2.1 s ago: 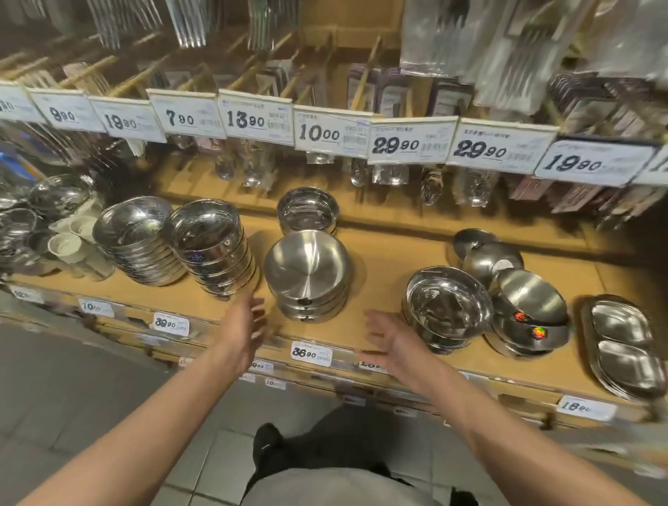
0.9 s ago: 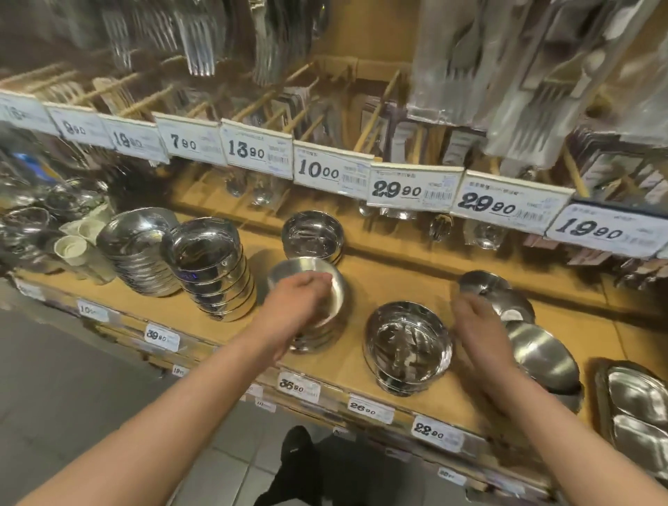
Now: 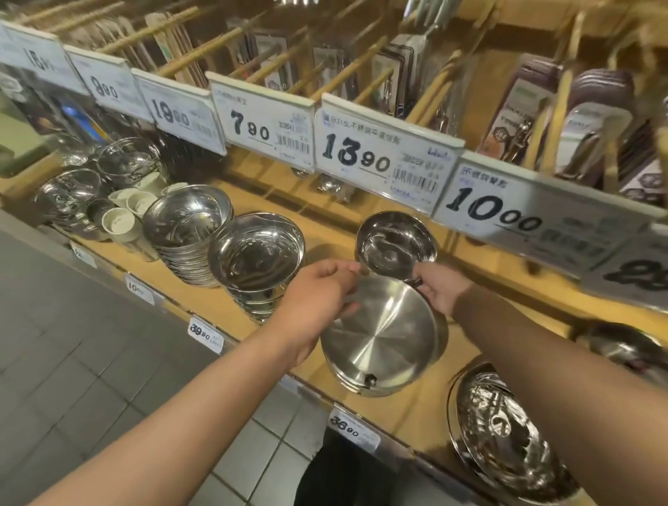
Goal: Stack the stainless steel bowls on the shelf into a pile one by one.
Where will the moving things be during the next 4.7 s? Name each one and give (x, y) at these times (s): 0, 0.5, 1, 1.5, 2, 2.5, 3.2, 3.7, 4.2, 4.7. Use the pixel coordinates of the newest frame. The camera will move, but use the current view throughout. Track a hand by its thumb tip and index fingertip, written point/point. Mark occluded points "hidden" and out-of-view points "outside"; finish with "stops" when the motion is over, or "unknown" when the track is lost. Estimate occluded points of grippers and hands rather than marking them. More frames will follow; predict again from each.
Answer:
polished straight-sided steel bowl: (396, 246) (505, 308) (587, 334) (585, 405) (569, 413) (525, 413) (527, 425) (519, 413) stops
left hand: (350, 273)/(363, 271) (419, 284)/(435, 282) (474, 321)/(488, 320) (529, 379)/(519, 374) (512, 381)/(503, 383) (473, 388)/(468, 398) (483, 415)/(474, 417) outside outside outside
right hand: (416, 283)/(419, 274) (524, 327)/(520, 331) (619, 370)/(609, 367) (640, 457)/(629, 443) (638, 430)/(633, 418) (587, 442)/(593, 403) (608, 461)/(606, 419) outside outside outside

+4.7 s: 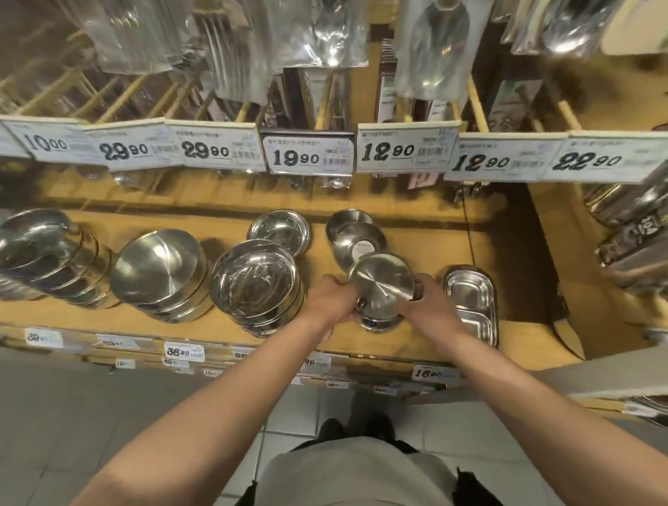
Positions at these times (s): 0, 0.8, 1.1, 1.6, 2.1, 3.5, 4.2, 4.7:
left hand: (365, 278)/(354, 289) (353, 276)/(351, 292) (356, 261)/(360, 275) (352, 273)/(356, 281) (354, 265)/(353, 279) (346, 278)/(353, 282) (353, 274)/(352, 284) (348, 277)/(347, 295)
right hand: (390, 300)/(401, 280) (398, 283)/(400, 272) (402, 278)/(411, 271) (401, 284)/(400, 284) (401, 284)/(403, 281) (400, 294)/(401, 280) (403, 287)/(402, 278) (405, 290)/(397, 280)

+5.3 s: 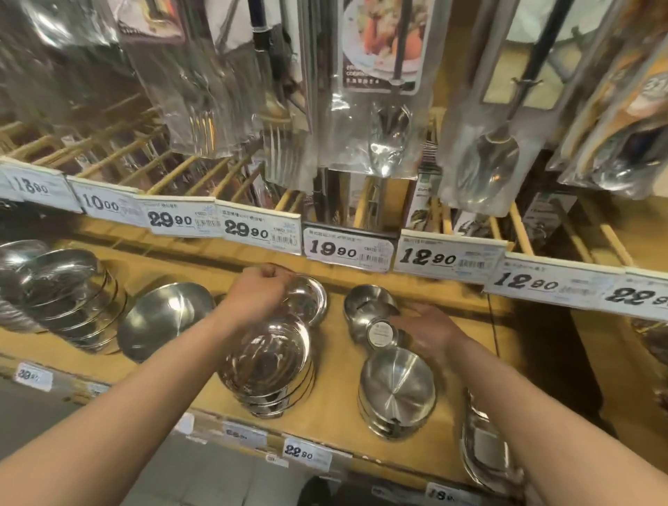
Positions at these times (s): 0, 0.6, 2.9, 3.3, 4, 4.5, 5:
shallow wide-rimmed steel bowl: (301, 298) (298, 296) (264, 272) (285, 300) (272, 327) (259, 341) (259, 344)
small steel bowl with base sticker: (377, 326) (381, 324) (411, 337) (413, 358) (399, 368) (396, 367) (396, 363)
left hand: (291, 274)/(296, 280) (291, 274)/(292, 268) (223, 272)/(225, 278) (241, 287)/(243, 304) (223, 318)/(247, 315) (212, 329)/(216, 329) (215, 323)/(218, 325)
right hand: (383, 316)/(391, 307) (383, 334)/(391, 306) (434, 337)/(435, 341) (444, 341)/(439, 334) (432, 355)/(422, 346) (427, 353)/(420, 346) (428, 353)/(425, 344)

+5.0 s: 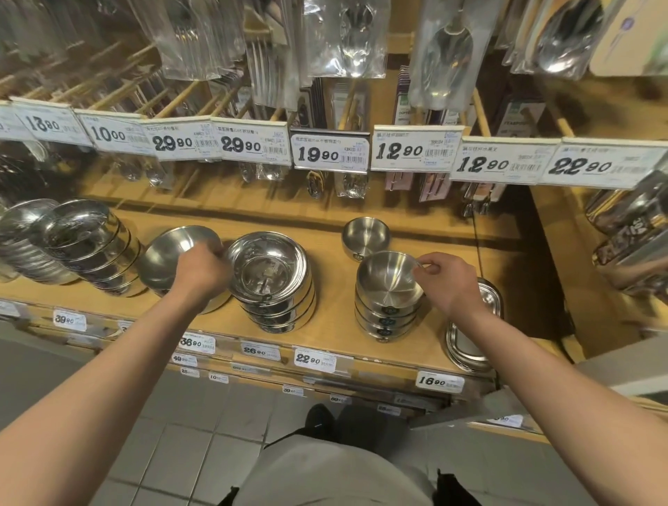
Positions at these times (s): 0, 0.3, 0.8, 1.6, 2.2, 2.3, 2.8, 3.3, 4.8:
small brushed steel bowl: (365, 237) (365, 237) (365, 237) (365, 237) (365, 237) (365, 237) (365, 237) (365, 237) (396, 258)
left hand: (224, 253)/(227, 256) (248, 237)/(238, 224) (361, 263)/(371, 276) (360, 264)/(369, 278) (359, 258)/(364, 272) (357, 261)/(363, 275) (359, 263)/(368, 272) (303, 218)/(313, 222) (365, 247)/(368, 249)
right hand: (415, 265)/(414, 260) (419, 260)/(421, 265) (418, 276)/(407, 284) (419, 272)/(409, 281) (421, 270)/(414, 265) (420, 272)/(412, 265) (420, 269)/(413, 267) (392, 230)/(396, 239) (425, 255)/(422, 247)

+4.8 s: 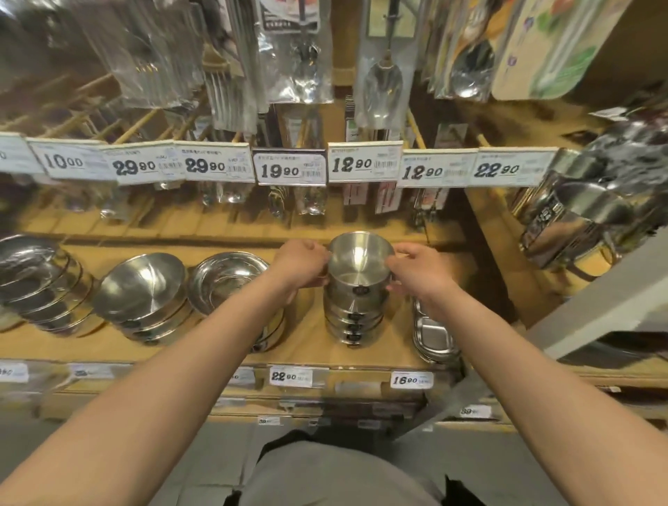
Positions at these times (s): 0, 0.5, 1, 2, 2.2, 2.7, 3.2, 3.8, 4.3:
shallow wide-rimmed steel bowl: (229, 282) (229, 282) (229, 282) (229, 282) (229, 282) (229, 282) (227, 283) (135, 269) outside
left hand: (329, 256)/(332, 258) (323, 269)/(324, 275) (323, 263)/(326, 271) (275, 261)/(283, 265) (240, 271)/(249, 274) (140, 290)/(146, 294) (193, 283)/(181, 292) (99, 274)/(102, 269) outside
right hand: (384, 258)/(381, 252) (383, 266)/(377, 259) (381, 267)/(379, 263) (389, 250)/(384, 256) (336, 258)/(335, 274) (262, 286)/(277, 283) (267, 291)/(276, 285) (188, 274)/(176, 275) outside

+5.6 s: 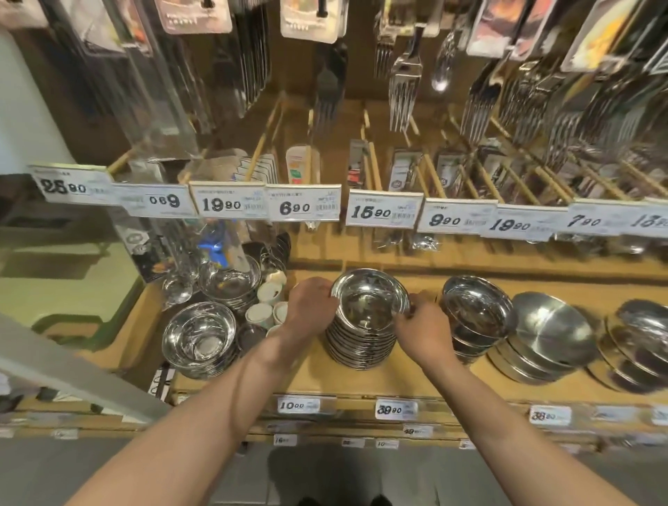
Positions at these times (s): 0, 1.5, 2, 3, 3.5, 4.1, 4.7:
left hand: (331, 301)/(339, 302) (383, 312)/(386, 298) (567, 390)/(577, 388) outside outside outside outside
right hand: (401, 314)/(399, 309) (480, 323)/(468, 307) outside outside outside outside outside

